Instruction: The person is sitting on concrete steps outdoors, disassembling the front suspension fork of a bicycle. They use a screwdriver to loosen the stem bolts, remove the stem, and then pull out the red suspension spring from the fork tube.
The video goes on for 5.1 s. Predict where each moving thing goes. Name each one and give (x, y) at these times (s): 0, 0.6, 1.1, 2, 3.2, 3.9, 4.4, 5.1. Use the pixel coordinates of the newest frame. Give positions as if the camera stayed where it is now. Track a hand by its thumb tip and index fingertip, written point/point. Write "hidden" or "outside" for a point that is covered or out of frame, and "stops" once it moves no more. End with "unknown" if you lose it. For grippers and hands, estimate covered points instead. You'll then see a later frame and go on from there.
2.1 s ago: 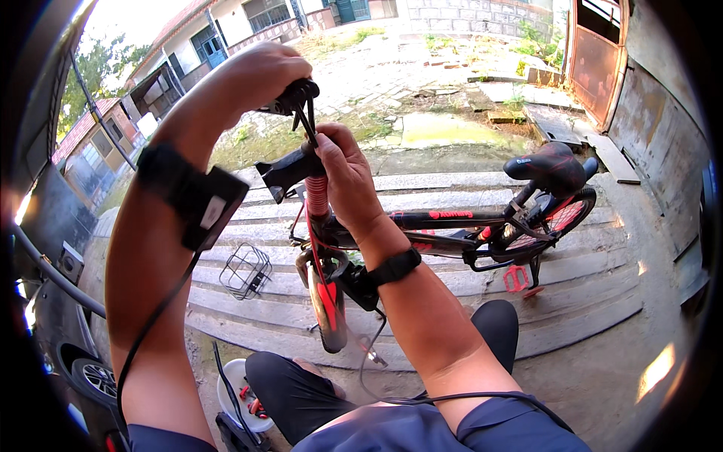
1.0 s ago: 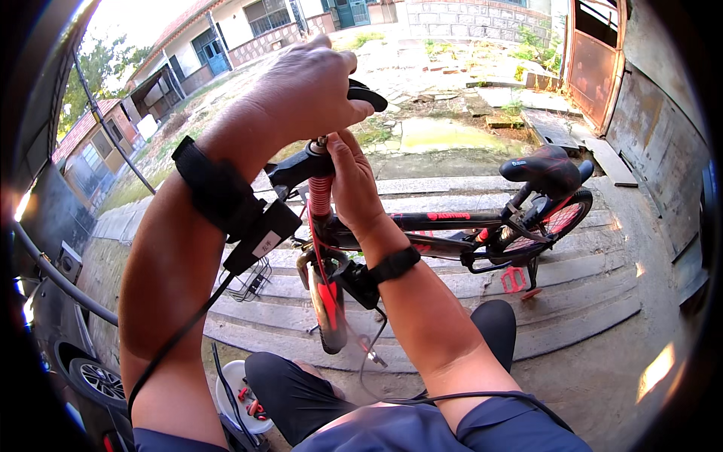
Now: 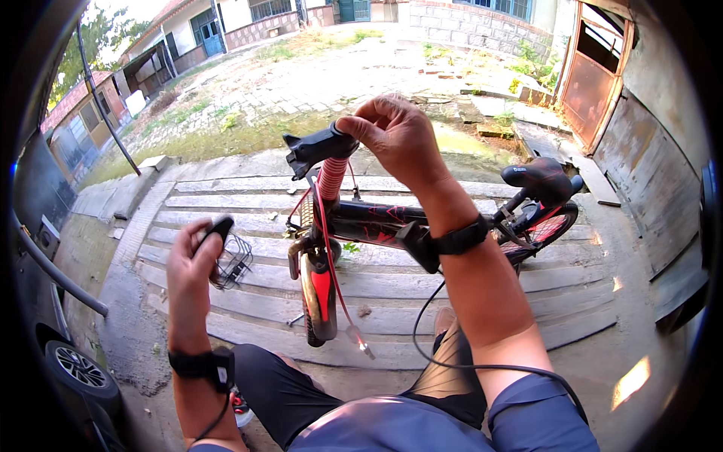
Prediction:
black folding hex multi-tool: (215, 234) (290, 332) (298, 335) stops
long silver stem bolt: hidden hidden (354, 120) (426, 47) (427, 295) (440, 304) stops
left hand: (215, 239)/(211, 223) (293, 333)/(290, 324) (303, 338)/(296, 327) (305, 339)/(299, 328) (300, 335)/(293, 324) stops
right hand: (339, 125)/(356, 127) (357, 116)/(366, 113) (358, 113)/(361, 112) outside (451, 275)/(454, 275) (495, 280)/(490, 283) (503, 278)/(498, 282) (459, 296)/(458, 294)

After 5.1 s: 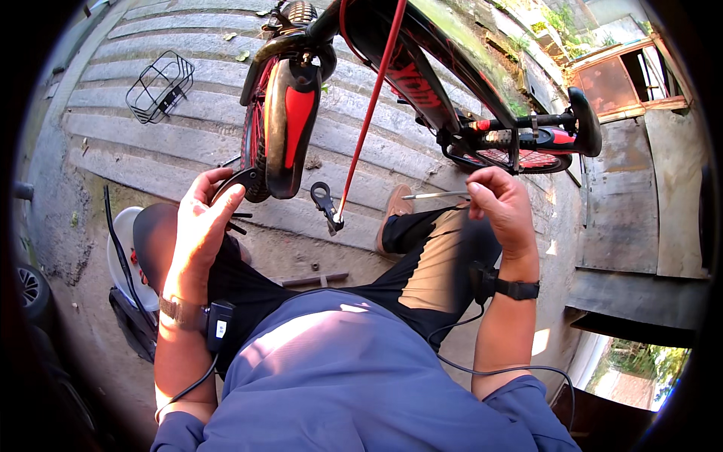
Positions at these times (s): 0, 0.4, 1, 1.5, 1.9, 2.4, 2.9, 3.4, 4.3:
black folding hex multi-tool: (237, 186) (238, 190) (231, 200) (232, 247) (260, 287) (247, 309) (154, 357) (169, 367) (155, 323)
long silver stem bolt: (443, 194) (389, 190) (373, 183) (381, 196) (393, 249) (375, 242) (249, 254) (230, 288) (163, 274)
left hand: (241, 186)/(233, 169) (244, 194)/(234, 179) (235, 196)/(232, 184) (223, 211)/(240, 222) (250, 258)/(262, 253) (206, 248)/(254, 264) (109, 316)/(150, 333) (125, 335)/(164, 348) (140, 319)/(149, 314)
right hand: (471, 187)/(468, 184) (415, 188)/(411, 187) (416, 173)/(411, 173) (434, 178)/(429, 180) (486, 206)/(478, 206) (482, 195)/(470, 196) (244, 241)/(240, 236) (178, 283)/(181, 279) (252, 238)/(249, 234)

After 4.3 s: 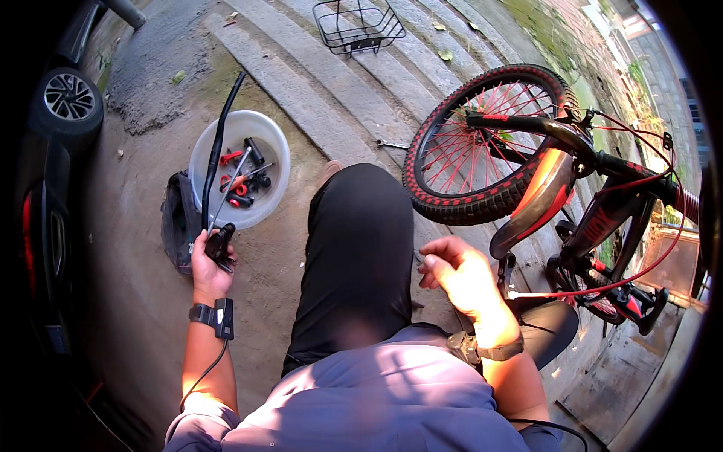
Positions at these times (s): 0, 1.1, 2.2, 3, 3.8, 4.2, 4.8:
black folding hex multi-tool: (220, 245) hidden hidden hidden hidden hidden (258, 227)
small metal wedge nut: (403, 284) (403, 284) (402, 289) hidden hidden hidden (246, 201)
left hand: (204, 230)/(219, 233) (244, 256)/(254, 262) (245, 308)/(251, 314) (251, 306)/(254, 311) (312, 291)/(306, 285) (340, 294)/(337, 284) (252, 209)/(245, 208)
right hand: (428, 259)/(422, 251) (409, 294)/(412, 286) (400, 305)/(398, 291) (403, 310)/(405, 307) (366, 305)/(358, 303) (375, 302)/(369, 300) (385, 291)/(379, 290)

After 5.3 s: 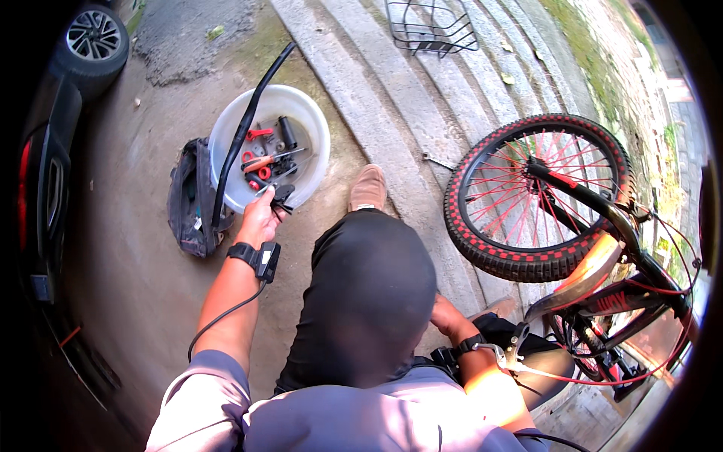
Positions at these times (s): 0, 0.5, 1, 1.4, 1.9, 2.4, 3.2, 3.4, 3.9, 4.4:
left hand: (270, 187)/(276, 192) (269, 165)/(272, 161) (386, 155)/(388, 131) (410, 157)/(413, 132) (474, 187)/(487, 156) unknown
right hand: (411, 300)/(404, 295) (442, 292)/(437, 282) (569, 365)/(568, 353) unknown

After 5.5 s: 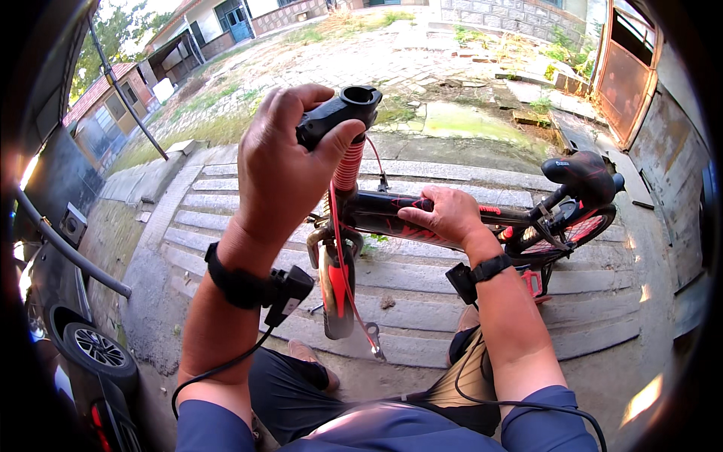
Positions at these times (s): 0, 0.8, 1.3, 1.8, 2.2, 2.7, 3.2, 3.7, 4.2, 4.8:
black handlebar stem: (345, 112) (342, 106) (344, 106) (345, 98) (353, 52) (279, 45) (279, 38) (221, 46) (147, 212) (194, 364)
left hand: (355, 125)/(325, 98) (340, 119)/(322, 74) (346, 111)/(314, 82) (325, 91)/(320, 62) (337, 38)/(304, 13) (205, 16)/(203, 14) (194, 3)/(191, 6) (127, 37)/(135, 39) (95, 226)/(104, 228) (174, 384)/(181, 381)
right hand: (400, 215)/(429, 209) (398, 215)/(427, 209) (398, 215)/(425, 209) (399, 214)/(425, 208) (399, 216)/(426, 209) (399, 214)/(425, 206) (399, 214)/(425, 206) (400, 214)/(427, 207) (413, 207)/(430, 203) (458, 177)/(465, 185)

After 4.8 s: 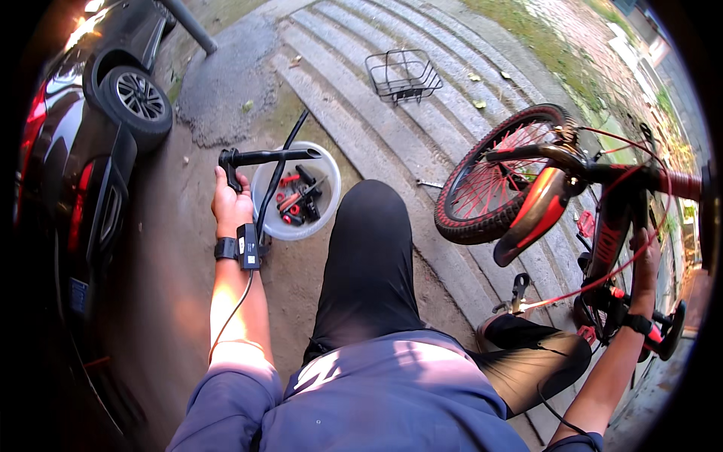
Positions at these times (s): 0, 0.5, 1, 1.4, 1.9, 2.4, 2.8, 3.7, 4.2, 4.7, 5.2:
black handlebar stem: (258, 157) (286, 223) (297, 226) (296, 224) hidden hidden hidden hidden hidden hidden hidden
red ribbed spring-like sleeve: (681, 185) (681, 185) (681, 185) (681, 185) (681, 185) (681, 185) (683, 184) (689, 185) hidden (586, 265) (533, 254)
left hand: (214, 169)/(226, 169) (259, 231)/(267, 233) (274, 235)/(281, 237) (286, 240)/(290, 244) (284, 159)/(284, 154) (465, 192)/(468, 181) (474, 198)/(475, 190) (472, 202)/(473, 196) (474, 203)/(474, 198) (494, 237)/(501, 227) (504, 244)/(510, 253)
right hand: (641, 227)/(634, 234) (659, 240)/(649, 237) (664, 252)/(656, 248) (662, 254)/(655, 250) (634, 230)/(631, 232) (644, 224)/(647, 203) (683, 185)/(677, 159) (693, 191)/(688, 173) unknown

